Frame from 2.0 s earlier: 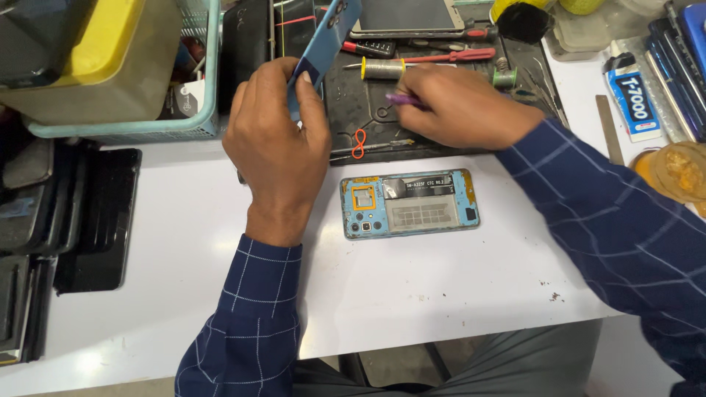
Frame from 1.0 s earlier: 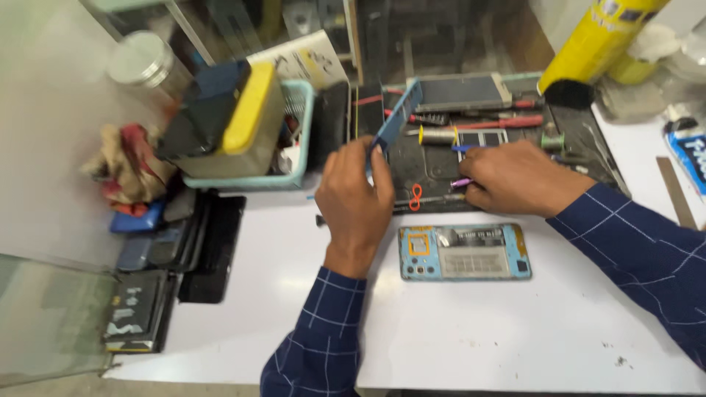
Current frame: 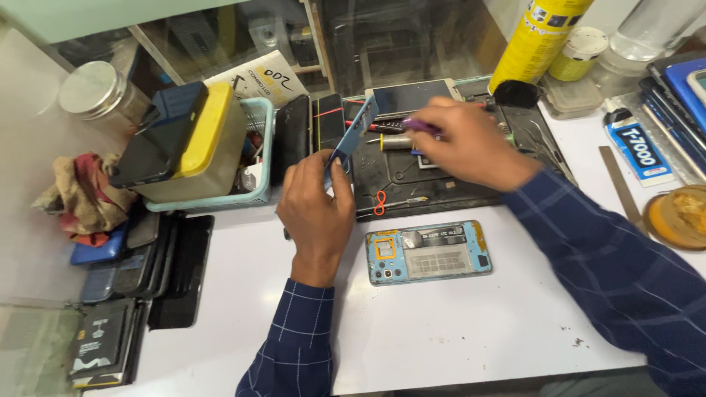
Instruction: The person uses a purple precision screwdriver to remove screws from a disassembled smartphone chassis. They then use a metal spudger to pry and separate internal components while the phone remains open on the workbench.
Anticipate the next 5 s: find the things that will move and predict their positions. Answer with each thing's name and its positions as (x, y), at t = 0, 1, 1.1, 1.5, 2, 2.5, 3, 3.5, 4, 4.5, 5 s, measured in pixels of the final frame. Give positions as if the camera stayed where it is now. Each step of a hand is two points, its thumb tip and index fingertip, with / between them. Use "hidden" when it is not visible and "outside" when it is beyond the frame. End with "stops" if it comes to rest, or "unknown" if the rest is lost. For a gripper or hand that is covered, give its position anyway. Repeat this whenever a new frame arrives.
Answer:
light blue phone back cover: (353, 135) (377, 153) (377, 155) (317, 120) (320, 160) stops
purple precision screwdriver: (419, 127) (551, 222) (551, 222) (546, 225) (546, 227) (512, 231) (497, 220) (514, 233) stops
thin metal spudger: (392, 205) (392, 205) (392, 205) (392, 205) (392, 205) (379, 197) (419, 220) (533, 296) (552, 253) (579, 206) outside
left hand: (335, 163)/(332, 156) (348, 180)/(351, 140) (344, 180)/(349, 145) (308, 146)/(315, 142) (346, 220)/(349, 214) (353, 218)/(348, 211) (396, 258)/(404, 258) (510, 352)/(515, 352) (428, 292)/(426, 282) (387, 265)/(383, 251) (384, 267)/(380, 255)
right hand: (393, 130)/(395, 123) (571, 201)/(543, 210) (569, 203)/(544, 211) (559, 205)/(539, 214) (561, 208)/(540, 216) (514, 239)/(501, 221) (517, 244)/(510, 223) (539, 327)/(521, 326) (571, 280)/(566, 276) (595, 228)/(591, 212) outside

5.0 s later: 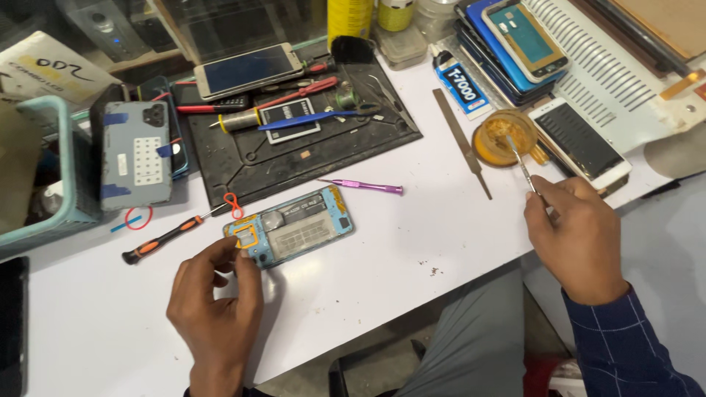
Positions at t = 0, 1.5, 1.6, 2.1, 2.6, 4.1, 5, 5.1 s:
thin metal spudger: (528, 180) (562, 210) (559, 202) (552, 197) (553, 194) (505, 195) (404, 88) (405, 88)
right hand: (528, 196)/(532, 179) (572, 228)/(567, 216) (565, 215)/(563, 202) (555, 215)/(559, 198) (552, 211)/(558, 196) (513, 213)/(515, 204) (408, 112)/(416, 112) (415, 106)/(421, 106)

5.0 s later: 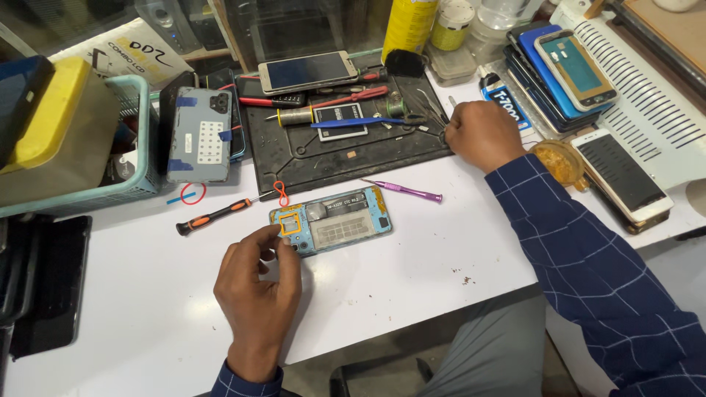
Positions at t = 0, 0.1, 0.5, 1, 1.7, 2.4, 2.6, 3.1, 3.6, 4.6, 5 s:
thin metal spudger: (453, 104) (453, 104) (451, 101) hidden hidden hidden hidden (478, 150) stops
small green wire spool: (395, 107) (395, 107) (395, 107) (395, 107) (395, 107) (410, 85) (408, 85) (407, 93) (405, 105) (409, 97) (417, 77)
right hand: (450, 129)/(457, 129) (458, 123)/(462, 124) (458, 117)/(461, 120) (432, 113)/(442, 112) (418, 111)/(424, 94) (413, 90)/(403, 73) (410, 93)/(399, 76) (405, 79)/(400, 69) (404, 85)/(398, 99) (408, 82)/(412, 88) (400, 81)/(413, 66)

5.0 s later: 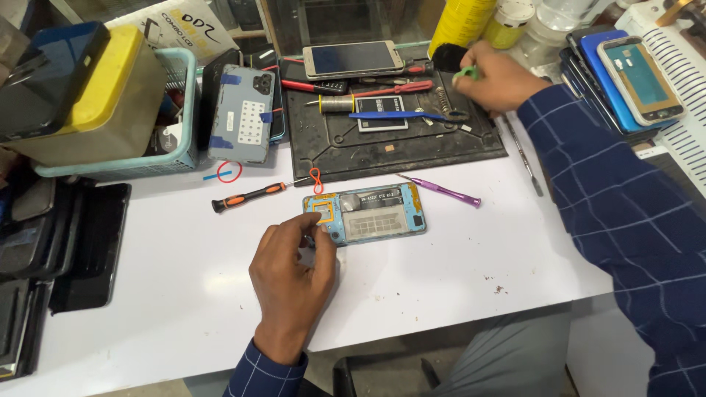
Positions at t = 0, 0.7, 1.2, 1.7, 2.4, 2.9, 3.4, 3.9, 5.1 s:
purple precision screwdriver: (441, 191) (441, 191) (441, 191) (441, 191) (444, 181) (446, 178) (483, 175) (465, 150) (443, 197)
small green wire spool: (467, 75) hidden hidden (456, 94) stops
blue toothbrush: (407, 115) (399, 110) (357, 41) (360, 47) (360, 47) (360, 47) (360, 47) hidden hidden
left hand: (321, 230)/(315, 218) (321, 230)/(315, 216) (318, 228)/(312, 214) (318, 230)/(314, 216) (313, 230)/(294, 208) (317, 229)/(301, 210) (343, 246)/(343, 182) (371, 239)/(374, 176) (345, 245)/(348, 216)
right hand: (448, 78)/(461, 63) (421, 112)/(422, 100) (393, 53)/(397, 34) (466, 188)/(472, 177) (464, 182)/(467, 178) (471, 171)/(473, 177) (487, 174)/(498, 170) (482, 136)/(484, 139) (450, 188)/(451, 185)

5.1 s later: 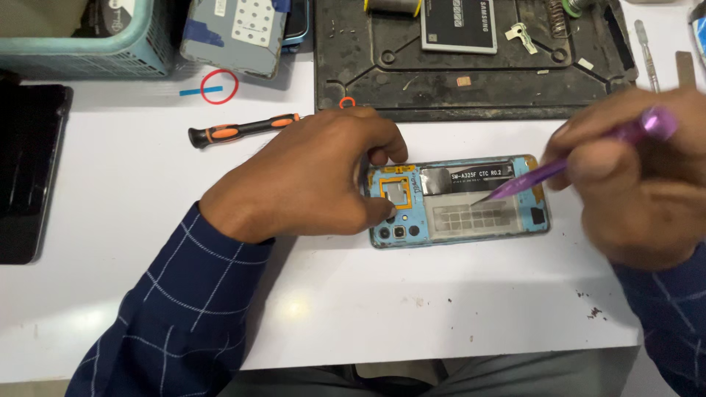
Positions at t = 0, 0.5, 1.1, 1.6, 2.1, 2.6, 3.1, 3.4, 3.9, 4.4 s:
purple precision screwdriver: (568, 163) (496, 220) (494, 220) (492, 228) (472, 232) (447, 238) (445, 242) (444, 245) (442, 249) (454, 242)
open blue smartphone chassis: (458, 201) (458, 201) (458, 201) (458, 201) (458, 201) (438, 229) (441, 226) (447, 230) (445, 218) (455, 212)
left hand: (377, 212)/(387, 170) (379, 220)/(383, 178) (377, 220)/(389, 176) (387, 215)/(395, 163) (382, 208)/(388, 162) (438, 244)/(457, 234) (453, 243)/(466, 226) (458, 244)/(467, 232) (412, 219)/(442, 194) (402, 220)/(433, 197)
right hand: (585, 148)/(570, 144) (478, 228)/(498, 196) (472, 230)/(494, 198) (491, 233)/(502, 206) (501, 243)/(514, 207) (477, 239)/(487, 196) (455, 251)/(474, 201) (495, 241)/(465, 217) (487, 248)/(474, 217) (489, 255)/(489, 219)

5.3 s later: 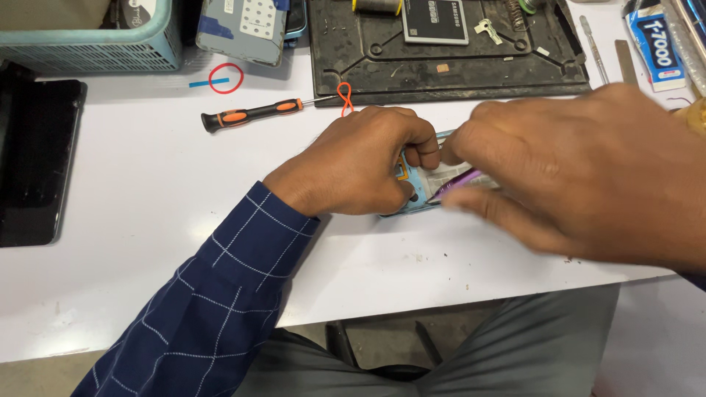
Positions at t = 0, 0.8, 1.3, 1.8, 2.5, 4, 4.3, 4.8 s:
purple precision screwdriver: (458, 181) (473, 174) (464, 164) (458, 166) (444, 174) hidden hidden hidden
open blue smartphone chassis: (445, 173) (453, 171) (453, 171) (448, 172) (448, 172) (431, 197) stops
left hand: (403, 195)/(422, 168) (402, 195)/(421, 168) (398, 181)/(415, 155) (393, 184)/(410, 158) (395, 183)/(414, 157) (455, 183)/(451, 175) (459, 185)/(463, 156) (455, 184)/(457, 168)
right hand: (464, 206)/(465, 157) (480, 197)/(461, 152) (479, 170)/(466, 142) (472, 172)/(461, 145) (464, 170)/(505, 147) (455, 163)/(490, 151) (451, 163)/(476, 144) (440, 172)/(468, 145)

